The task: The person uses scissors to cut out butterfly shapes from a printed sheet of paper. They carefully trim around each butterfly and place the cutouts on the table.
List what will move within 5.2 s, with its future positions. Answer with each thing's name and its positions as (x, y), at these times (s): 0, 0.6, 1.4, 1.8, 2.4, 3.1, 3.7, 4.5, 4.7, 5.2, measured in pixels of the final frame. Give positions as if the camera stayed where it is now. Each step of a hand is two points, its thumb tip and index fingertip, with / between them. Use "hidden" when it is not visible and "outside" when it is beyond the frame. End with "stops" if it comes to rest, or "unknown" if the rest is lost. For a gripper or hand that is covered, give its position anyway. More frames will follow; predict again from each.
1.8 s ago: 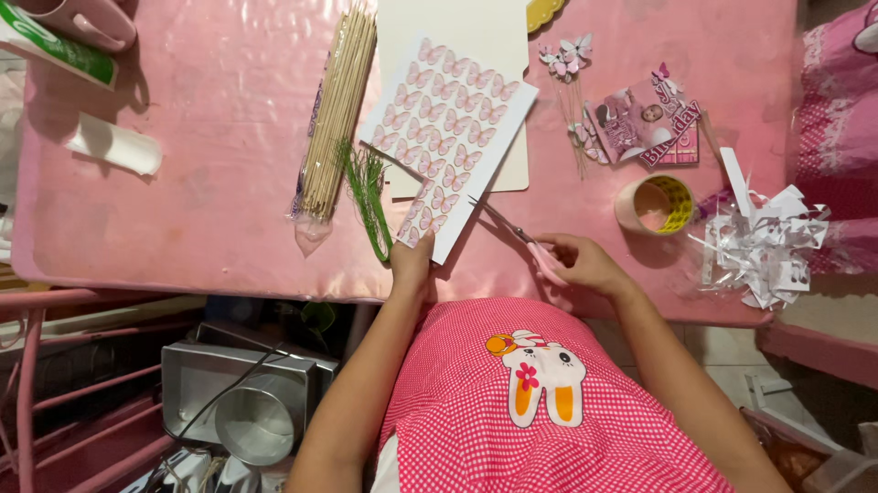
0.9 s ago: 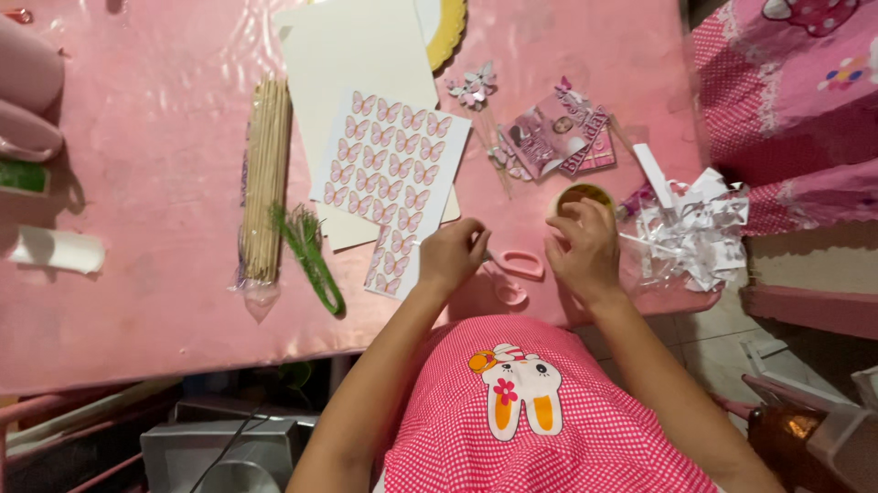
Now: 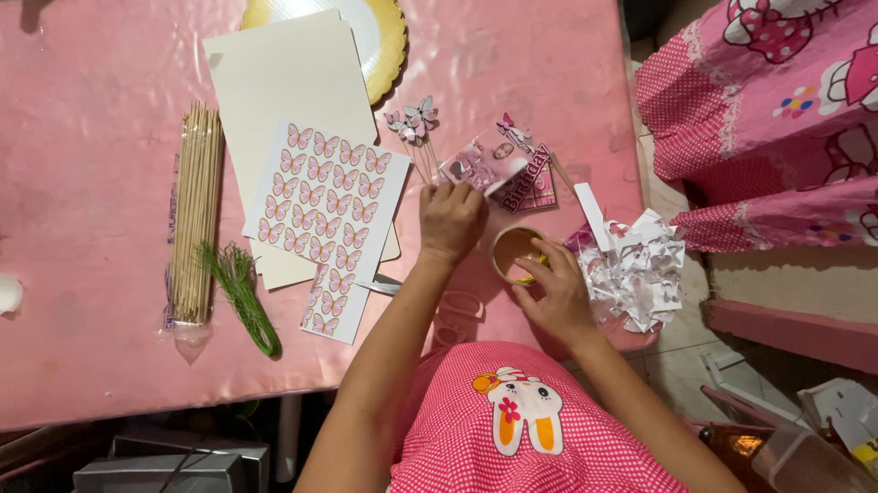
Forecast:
pink-handled scissors: (442, 304) (442, 304) (442, 304) (442, 304) (402, 300) (414, 320) (396, 330) (388, 329) (378, 335) (388, 323)
printed butterfly sheet: (324, 203) (324, 203) (324, 203) (324, 203) (308, 206) (350, 204) (362, 206) stops
square photo topper with white back: (483, 164) (444, 169) (489, 184) stops
left hand: (484, 198)/(476, 202) (420, 197)/(420, 199) (457, 207)/(460, 206) (441, 233)/(441, 221) (293, 328)/(274, 314) (326, 327)/(309, 307) (313, 323)/(308, 312) stops
right hand: (515, 285)/(518, 260) (509, 288)/(513, 265) (509, 285)/(512, 264) (500, 294)/(502, 277) (419, 341)/(418, 318) (440, 359)/(436, 320) (418, 349)/(411, 334) (409, 354)/(404, 340) (396, 361)/(390, 343) (409, 351)/(404, 336)

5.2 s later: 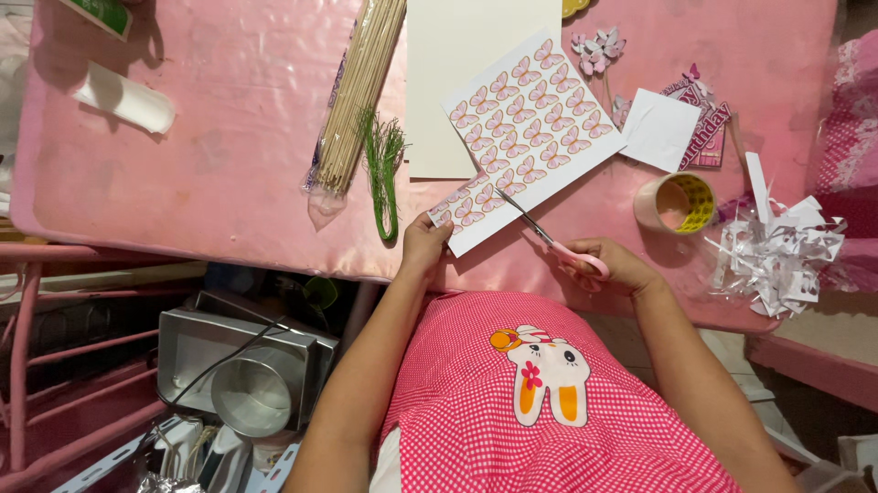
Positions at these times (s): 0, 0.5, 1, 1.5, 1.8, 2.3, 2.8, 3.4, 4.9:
pink-handled scissors: (545, 236) (530, 228) (526, 229) (523, 221) (528, 215) (549, 205) (593, 183) (634, 255) (643, 248)
butterfly paper cutout: hidden hidden hidden hidden hidden (489, 239) (540, 201) (556, 193) (605, 217)
left hand: (454, 222)/(450, 213) (457, 226)/(450, 217) (464, 239)/(460, 224) (462, 235)/(456, 220) (461, 235)/(455, 222) (471, 237)/(472, 223) (537, 227)/(527, 231) (545, 206)/(543, 212) (600, 229)/(594, 236)
right hand: (565, 266)/(550, 254) (550, 252)/(531, 240) (545, 241)/(525, 235) (542, 241)/(529, 230) (549, 242)/(536, 227) (560, 236)/(545, 218) (572, 221)/(582, 199) (651, 298)/(623, 263) (667, 277)/(634, 257)

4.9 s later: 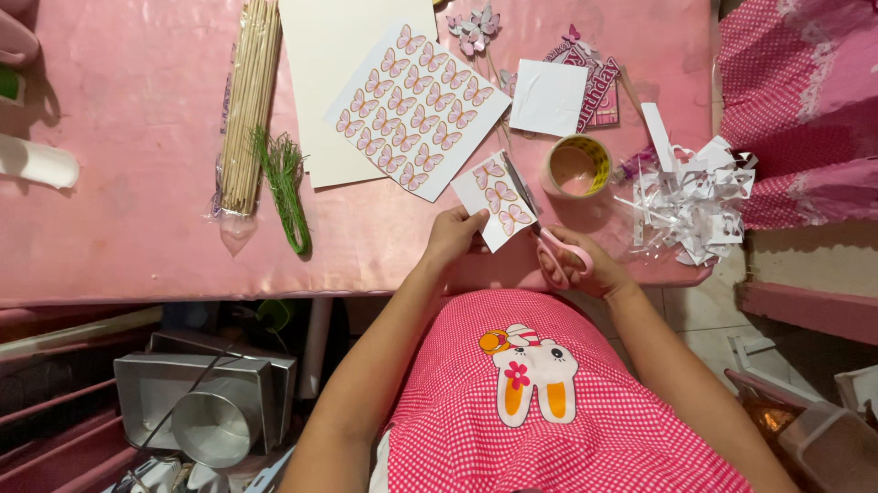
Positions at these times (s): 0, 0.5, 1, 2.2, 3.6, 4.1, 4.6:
pink-handled scissors: (535, 225) (543, 228) (545, 221) (449, 240) (461, 226) (476, 235) (504, 242)
butterfly paper cutout: (494, 200) (501, 202) (508, 218) (414, 218) (421, 190) (433, 193) (466, 207)
left hand: (489, 213)/(489, 220) (497, 213)/(497, 221) (511, 230)/(507, 236) (407, 218)/(404, 207) (414, 212)/(411, 213) (423, 219)/(421, 218) (458, 228)/(453, 226)
right hand: (555, 251)/(533, 234) (553, 259)/(538, 238) (554, 239)/(540, 228) (464, 282)/(456, 254) (472, 256)/(463, 235) (488, 268)/(480, 244) (511, 274)/(505, 251)

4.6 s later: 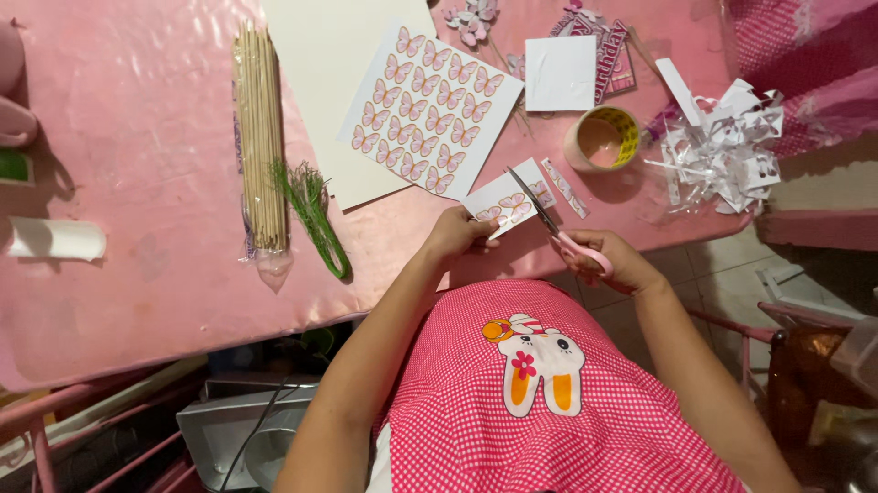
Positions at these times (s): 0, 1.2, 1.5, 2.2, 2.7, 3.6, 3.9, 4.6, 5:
pink-handled scissors: (553, 229) (557, 227) (572, 223) (512, 205) (519, 207) (514, 210) (519, 212) (527, 218) (527, 220)
butterfly paper cutout: (503, 200) (463, 204) (445, 206) (436, 206) (440, 184) (465, 179) (467, 179) (482, 194) (491, 203)
left hand: (500, 223)/(493, 221) (462, 221)/(459, 218) (444, 229)/(440, 224) (426, 211)/(425, 215) (434, 206)/(430, 201) (478, 192)/(474, 196) (477, 191)/(477, 199) (489, 204)/(489, 212) (499, 213)/(497, 218)
right hand: (568, 259)/(553, 237) (565, 261)/(561, 238) (573, 259)/(573, 236) (510, 243)/(515, 215) (535, 241)/(519, 216) (539, 232)/(516, 219) (543, 238)/(522, 223) (552, 245)/(527, 227) (552, 244)/(524, 226)

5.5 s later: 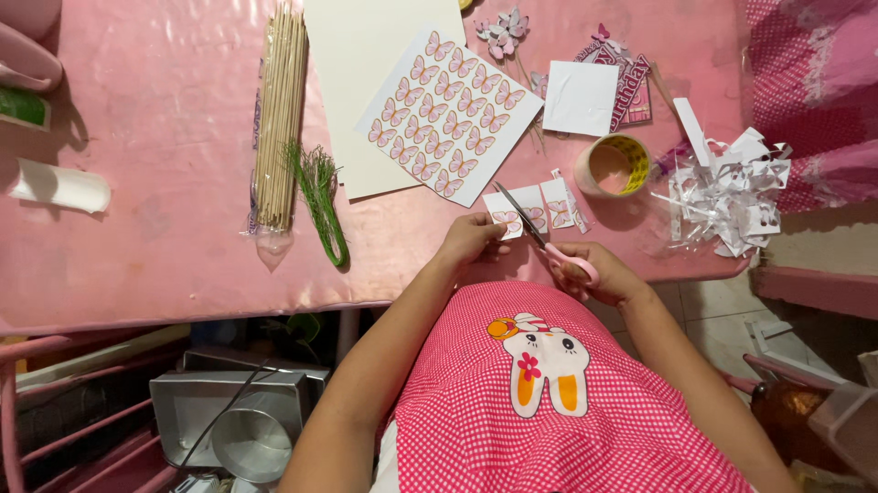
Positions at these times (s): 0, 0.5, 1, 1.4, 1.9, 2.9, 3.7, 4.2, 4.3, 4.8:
pink-handled scissors: (538, 238) (552, 250) (574, 240) (596, 245) (552, 235) (514, 239) (500, 240) stops
printed butterfly sheet: (449, 115) (449, 115) (449, 115) (445, 115) (420, 103) stops
butterfly paper cutout: (502, 215) (476, 208) hidden hidden hidden (448, 209) (472, 206) (474, 206) (476, 208) (479, 212)
small butterfly paper rectangle: hidden (524, 220) (525, 213) (491, 203) (434, 193) (421, 194) stops
small butterfly paper rectangle: (557, 203) (557, 203) (557, 203) (574, 209) (566, 201) stops
left hand: (505, 229)/(503, 230) (480, 221)/(479, 215) (525, 248)/(521, 240) (494, 237)/(488, 228) (444, 225)/(438, 217) (447, 225)/(445, 217) (473, 219)/(472, 216) stops
right hand: (557, 269)/(540, 251) (566, 284)/(554, 256) (580, 277)/(576, 253) (596, 285)/(597, 259) (552, 274)/(556, 245) (525, 272)/(513, 246) (517, 264)/(495, 242) (525, 260)/(500, 245) stops

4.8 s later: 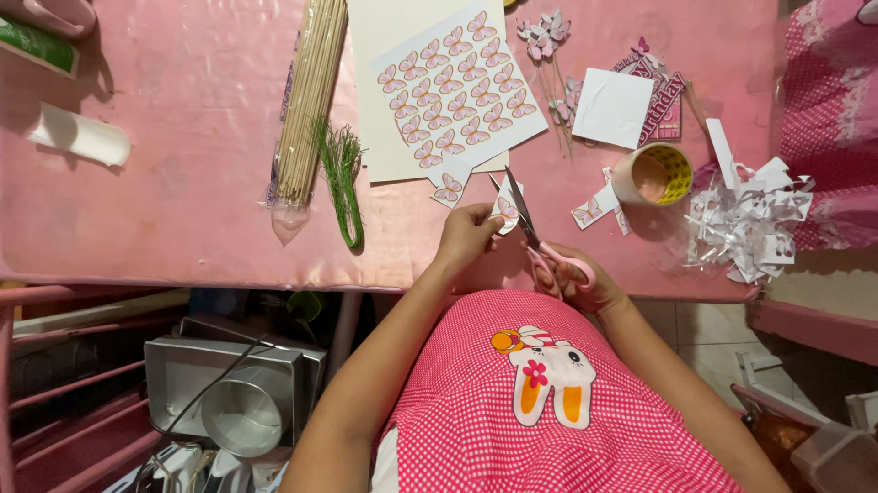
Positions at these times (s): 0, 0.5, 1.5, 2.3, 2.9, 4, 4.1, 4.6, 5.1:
left hand: (504, 220)/(501, 210) (514, 219)/(504, 215) (510, 222)/(512, 232) (505, 213)/(503, 227) (517, 218)/(512, 222) (510, 208)/(507, 208) stops

